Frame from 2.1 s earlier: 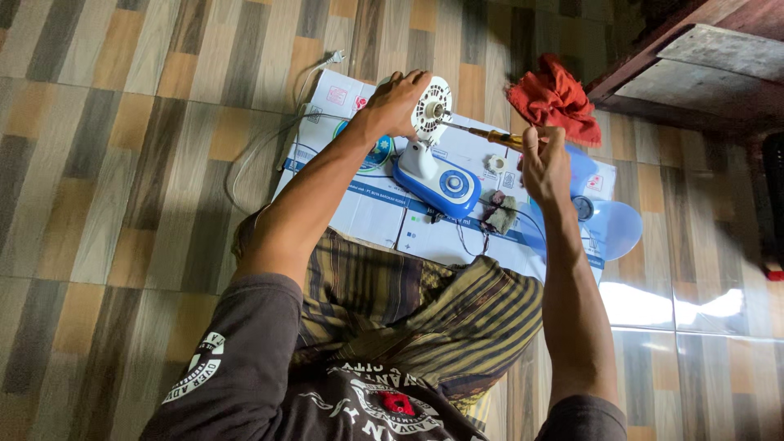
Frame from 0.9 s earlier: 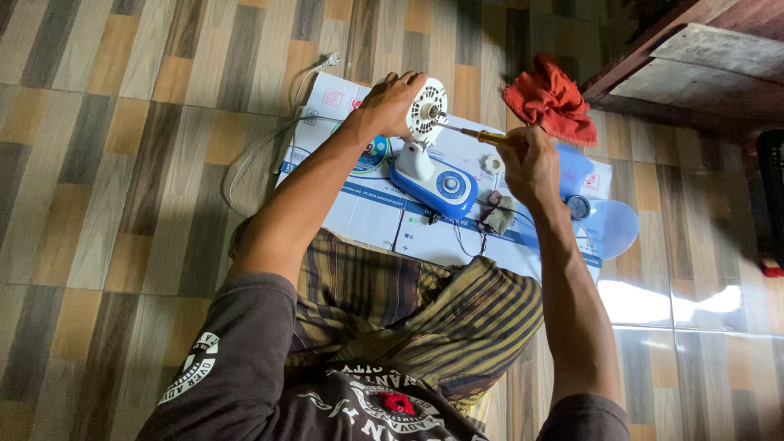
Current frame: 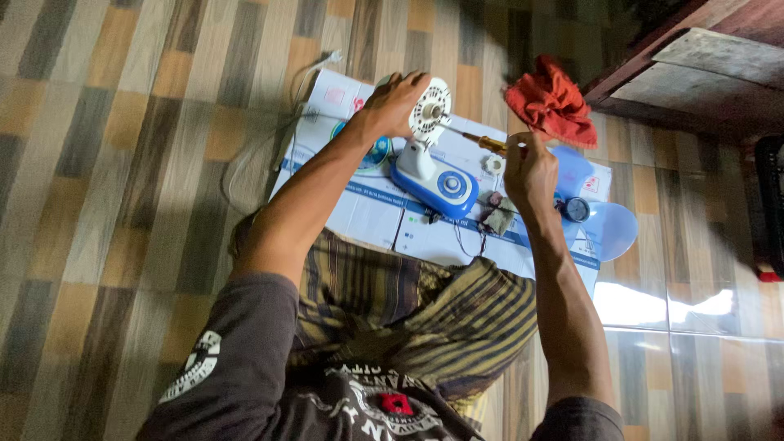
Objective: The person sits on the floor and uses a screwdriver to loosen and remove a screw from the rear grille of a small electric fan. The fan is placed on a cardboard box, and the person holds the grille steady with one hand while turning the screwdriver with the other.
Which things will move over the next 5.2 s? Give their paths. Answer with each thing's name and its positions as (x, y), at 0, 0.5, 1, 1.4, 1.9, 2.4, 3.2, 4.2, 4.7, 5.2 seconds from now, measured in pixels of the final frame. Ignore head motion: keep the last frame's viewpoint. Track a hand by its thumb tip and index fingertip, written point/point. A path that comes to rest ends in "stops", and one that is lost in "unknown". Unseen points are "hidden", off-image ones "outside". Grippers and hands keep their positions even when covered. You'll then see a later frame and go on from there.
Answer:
yellow-handled screwdriver: (488, 143) (487, 143) (486, 143) (487, 140) (491, 141) (489, 140) (492, 139) (507, 132) (496, 126) (492, 124)
right hand: (512, 140)/(516, 139) (498, 156)/(511, 144) (504, 134)/(513, 143) (500, 152)/(511, 141) (510, 148)/(526, 136) (514, 137)/(521, 132) (510, 148)/(522, 136) (531, 136)/(540, 138) (517, 135)/(527, 132) (512, 132)/(520, 130)

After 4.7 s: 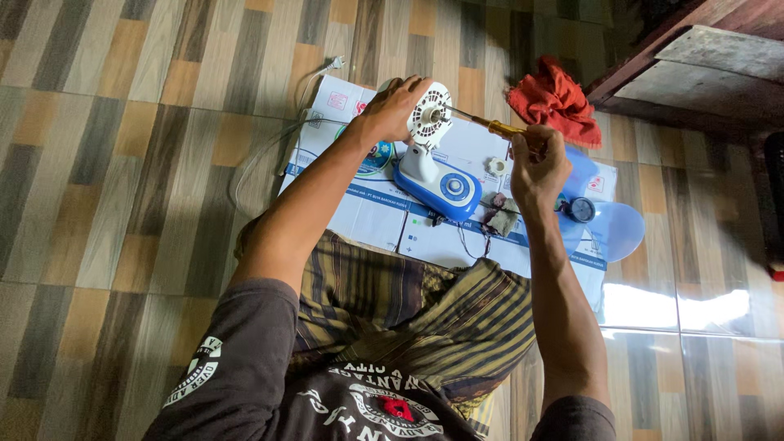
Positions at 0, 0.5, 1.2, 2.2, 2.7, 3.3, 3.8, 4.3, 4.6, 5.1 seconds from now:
yellow-handled screwdriver: (497, 127) (493, 125) (492, 125) (489, 122) (492, 124) (491, 119) (494, 121) (499, 133) (496, 146) (478, 162)
right hand: (519, 136)/(528, 133) (513, 134)/(522, 131) (509, 138)/(521, 125) (501, 136)/(507, 120) (507, 135)/(516, 123) (507, 124)/(513, 118) (517, 126)/(517, 126) (512, 142)/(521, 136) (509, 161)/(521, 153) (490, 174)/(499, 166)

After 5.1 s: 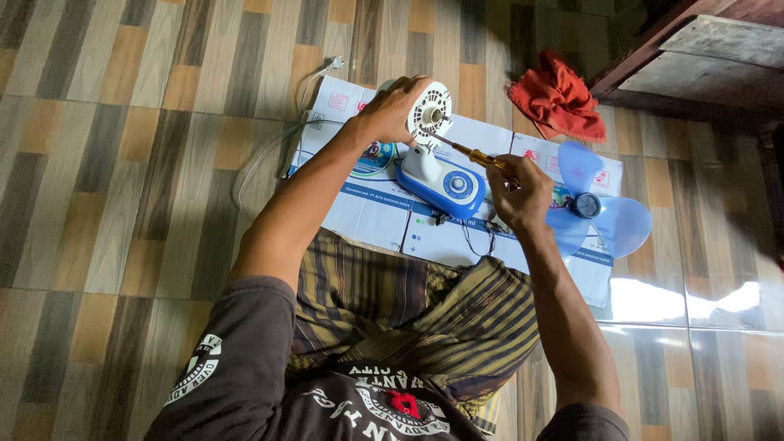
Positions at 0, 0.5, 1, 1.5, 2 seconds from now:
right hand: (490, 168)/(499, 160) (487, 165)/(496, 157) (487, 169)/(496, 153) (488, 152)/(504, 145) (496, 136)/(505, 143)

